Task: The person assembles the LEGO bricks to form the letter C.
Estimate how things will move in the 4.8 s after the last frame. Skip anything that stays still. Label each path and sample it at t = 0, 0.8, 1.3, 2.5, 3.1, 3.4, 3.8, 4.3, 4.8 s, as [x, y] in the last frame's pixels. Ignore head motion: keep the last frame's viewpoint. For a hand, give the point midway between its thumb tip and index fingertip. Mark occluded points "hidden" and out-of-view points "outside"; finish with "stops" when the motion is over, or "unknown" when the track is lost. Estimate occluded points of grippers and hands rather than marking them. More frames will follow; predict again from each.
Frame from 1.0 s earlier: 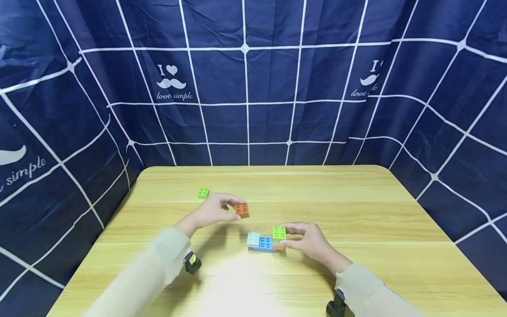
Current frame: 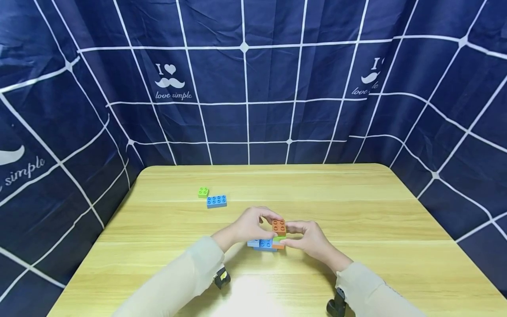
left hand: [287, 229] [288, 232] [287, 232] [283, 232] [248, 213] [226, 201] [220, 200] [220, 203] [220, 205]

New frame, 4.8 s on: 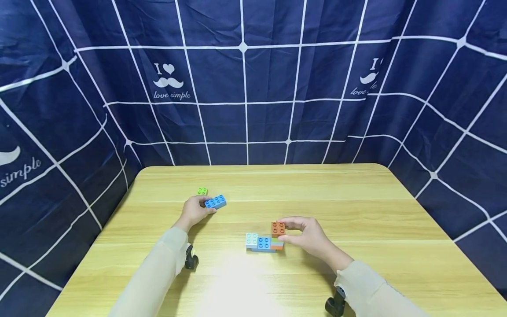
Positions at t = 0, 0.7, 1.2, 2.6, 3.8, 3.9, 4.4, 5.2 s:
long blue LEGO brick: [215, 203] [237, 204] [259, 217] [266, 224] stops
left hand: [219, 205] [243, 206] [265, 219] [270, 226] [269, 228] [269, 228] [261, 224] [209, 186]

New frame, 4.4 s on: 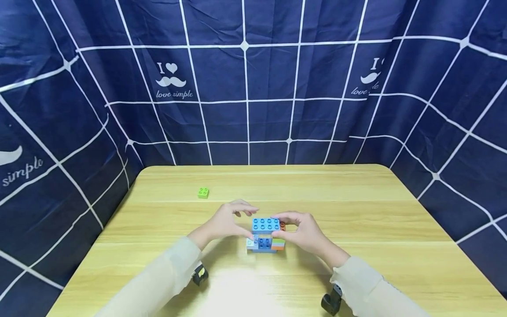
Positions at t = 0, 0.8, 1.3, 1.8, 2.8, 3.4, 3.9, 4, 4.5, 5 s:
lime green square LEGO brick: [204, 193] [204, 193] [204, 191] [206, 192] [205, 204] [222, 214] [243, 227] [245, 228] [247, 230] [248, 230]
left hand: [263, 224] [210, 186] [211, 189] [212, 193] [211, 204] [228, 214] [248, 229] [251, 231] [256, 234] [256, 233]

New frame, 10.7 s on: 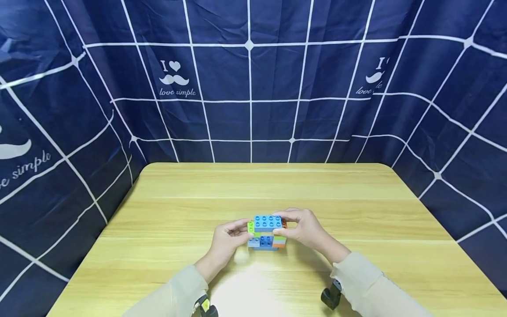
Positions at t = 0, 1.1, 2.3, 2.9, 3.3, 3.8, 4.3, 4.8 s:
reddish-brown square LEGO brick: [284, 225] [284, 225] [280, 228] [264, 240] [264, 240] [264, 239] [256, 234] [250, 226]
lime green square LEGO brick: [252, 228] [251, 227] [250, 217] hidden hidden hidden [278, 211] [280, 218]
left hand: [258, 231] [257, 230] [257, 219] [258, 210] [258, 225] [270, 236] [261, 233] [254, 231]
right hand: [279, 226] [280, 226] [288, 229] [284, 239] [285, 212] [279, 202] [283, 211] [287, 219]

